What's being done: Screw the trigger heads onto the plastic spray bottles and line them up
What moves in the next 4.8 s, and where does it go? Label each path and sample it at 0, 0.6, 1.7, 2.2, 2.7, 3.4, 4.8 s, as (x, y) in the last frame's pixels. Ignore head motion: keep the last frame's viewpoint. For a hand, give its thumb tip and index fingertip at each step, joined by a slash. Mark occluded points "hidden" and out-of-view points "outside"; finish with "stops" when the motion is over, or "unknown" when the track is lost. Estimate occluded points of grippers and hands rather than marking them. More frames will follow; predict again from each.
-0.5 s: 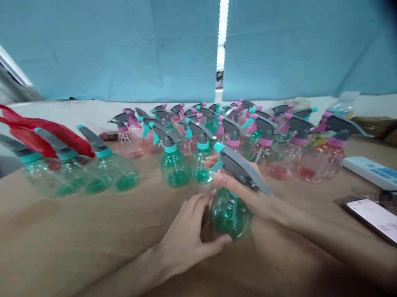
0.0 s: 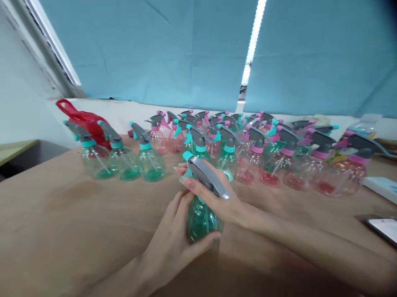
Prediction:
green spray bottle with grey trigger head: (203, 208) (173, 180) (175, 162) (173, 159) stops
green spray bottle with grey trigger head: (202, 152) (202, 152) (200, 169) (222, 194) (253, 199) (262, 197) hidden
left hand: (214, 230)/(203, 191) (175, 192)/(165, 169) (186, 179)/(170, 154) (230, 218)/(217, 180) (264, 229)/(244, 185) (252, 230)/(241, 189) (237, 218)/(234, 194)
right hand: (185, 185)/(181, 169) (187, 159)/(188, 152) (194, 142)/(204, 145) (222, 178)/(228, 174) (253, 184)/(248, 164) (255, 180)/(249, 164) unknown

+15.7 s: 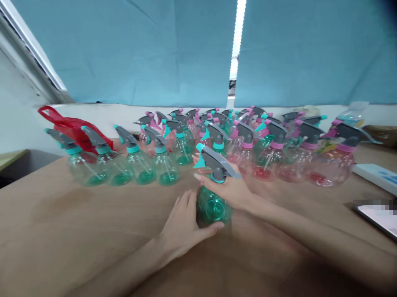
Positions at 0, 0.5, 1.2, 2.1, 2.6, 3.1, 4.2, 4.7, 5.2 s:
green spray bottle with grey trigger head: (215, 194) (193, 183) (191, 162) (191, 157) stops
green spray bottle with grey trigger head: (218, 149) (218, 149) (218, 149) (215, 157) (221, 168) (250, 195) (261, 189) (263, 185) (259, 185)
left hand: (219, 222)/(206, 198) (196, 206)/(184, 181) (185, 206)/(186, 190) (190, 209)/(195, 195) (210, 204)/(205, 182) (251, 222)/(239, 181) (235, 221)/(229, 190) (232, 222)/(229, 193) (233, 222)/(229, 193)
right hand: (198, 178)/(198, 164) (179, 182)/(188, 165) (181, 160)/(191, 148) (216, 159)/(226, 145) (215, 172)/(224, 155) (242, 190)/(233, 160) (249, 177)/(251, 178) (252, 176)/(254, 181) (247, 173)/(246, 168)

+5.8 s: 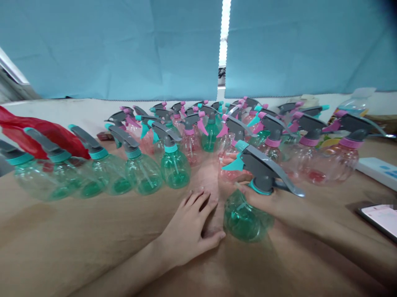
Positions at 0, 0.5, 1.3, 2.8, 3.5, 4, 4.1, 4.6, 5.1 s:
right hand: (238, 185)/(235, 175) (238, 185)/(232, 180) (243, 189)/(229, 169) (241, 184)/(239, 185) (241, 185)/(239, 185) (243, 183)/(241, 187) (244, 184)/(241, 188) (244, 189)/(244, 194) (247, 188)/(250, 197)

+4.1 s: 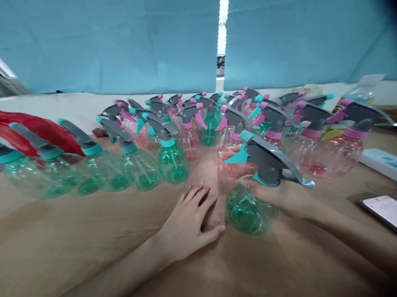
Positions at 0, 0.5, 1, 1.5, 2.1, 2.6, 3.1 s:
right hand: (244, 178)/(241, 182) (244, 183)/(244, 188) (247, 182)/(250, 191) (242, 179)/(237, 176) (243, 178)/(236, 179) (242, 178)/(237, 178) (241, 178)/(241, 180)

